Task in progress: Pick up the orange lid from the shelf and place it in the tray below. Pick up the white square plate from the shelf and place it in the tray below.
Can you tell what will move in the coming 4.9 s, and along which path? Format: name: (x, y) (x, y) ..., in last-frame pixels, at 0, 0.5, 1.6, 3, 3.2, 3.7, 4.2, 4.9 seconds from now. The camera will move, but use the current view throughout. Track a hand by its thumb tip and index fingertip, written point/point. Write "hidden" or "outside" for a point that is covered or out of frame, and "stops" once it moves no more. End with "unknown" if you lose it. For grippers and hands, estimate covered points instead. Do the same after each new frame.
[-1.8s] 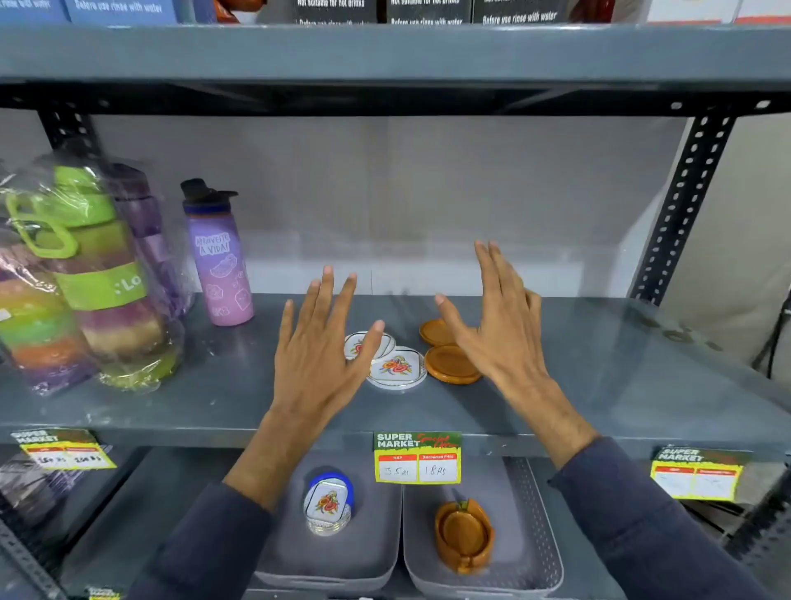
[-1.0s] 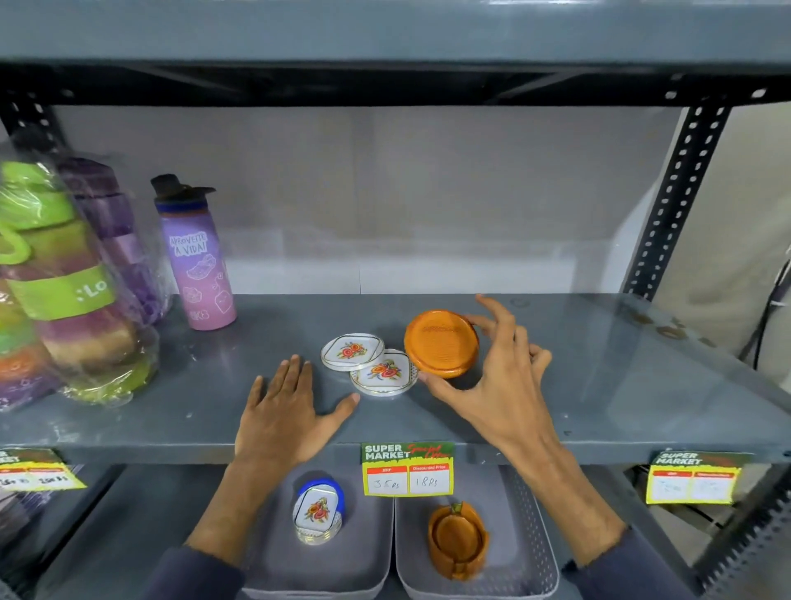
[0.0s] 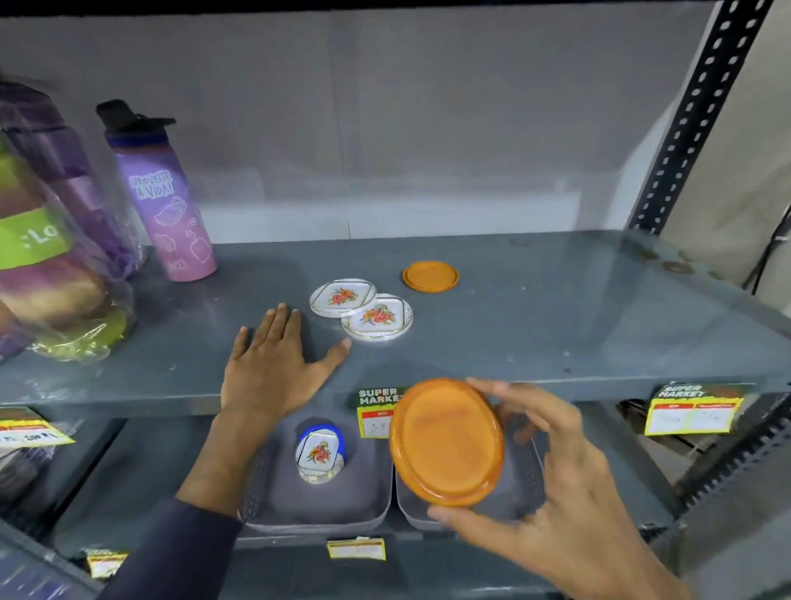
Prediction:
round orange lid: (446, 442) (459, 461) (454, 466) stops
white square floral plate: (342, 297) (342, 297) (342, 297) (316, 213) (315, 224) (315, 493) (299, 479) (313, 459)
left hand: (345, 342)/(291, 306) (342, 341)/(291, 307) (345, 341)/(293, 305) (326, 334)/(296, 302) (316, 343)/(298, 302) (328, 340)/(304, 311) stops
right hand: (432, 529)/(490, 380) (448, 490)/(462, 454) (473, 462)/(475, 449) (290, 310)/(374, 125) (288, 334)/(371, 132) (301, 585)/(313, 453) (284, 502)/(307, 466) (305, 483)/(318, 451)

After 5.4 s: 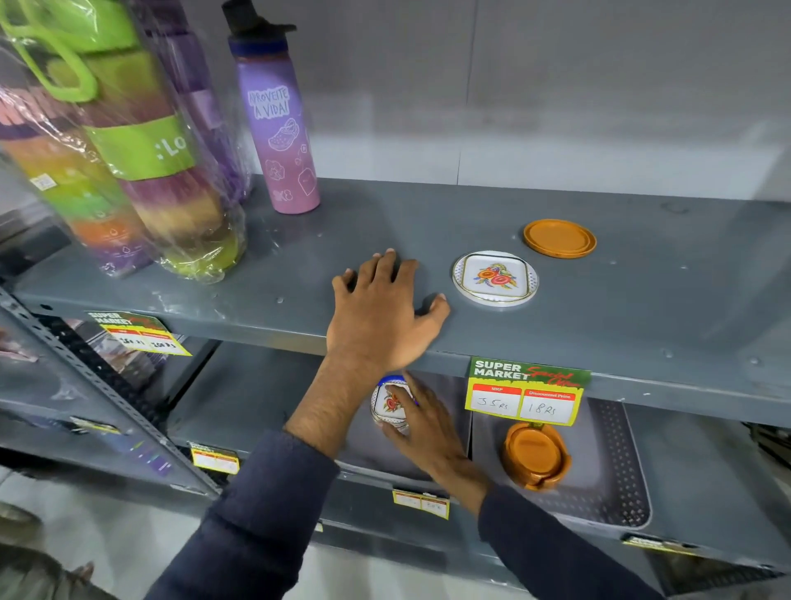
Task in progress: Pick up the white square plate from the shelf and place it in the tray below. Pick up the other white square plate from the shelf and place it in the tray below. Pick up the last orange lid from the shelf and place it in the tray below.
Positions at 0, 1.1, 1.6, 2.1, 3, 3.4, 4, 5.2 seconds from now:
white square floral plate: (392, 402) (400, 433) (400, 433) (400, 433) hidden hidden hidden hidden
white square floral plate: (496, 278) (492, 278) (533, 172) (453, 406) (382, 406) (388, 402) (393, 399) (407, 403)
round orange lid: (560, 238) (560, 238) (560, 238) (560, 238) (560, 238) (560, 238) (560, 238) (562, 212)
right hand: (382, 421)/(392, 385) (466, 295)/(519, 229) (505, 332)/(567, 253) (431, 510)/(492, 395) (357, 423)/(382, 412) (374, 425)/(395, 400) (384, 422)/(397, 381) (531, 240)/(595, 179)

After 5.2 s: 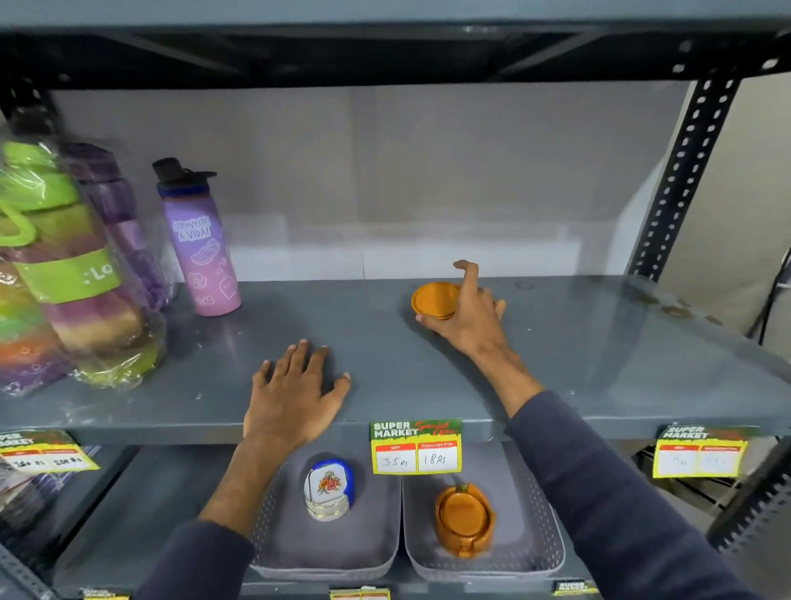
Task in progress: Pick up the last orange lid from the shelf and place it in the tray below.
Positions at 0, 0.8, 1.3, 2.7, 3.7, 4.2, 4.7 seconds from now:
round orange lid: (438, 299) (505, 248) (537, 370) (465, 512) (450, 516) (444, 511) (444, 511)
right hand: (416, 323)/(454, 275) (553, 237)/(429, 243) (578, 375)/(468, 326) (452, 544)/(473, 495) (463, 564)/(446, 481) (380, 527)/(389, 477) (328, 530)/(312, 473)

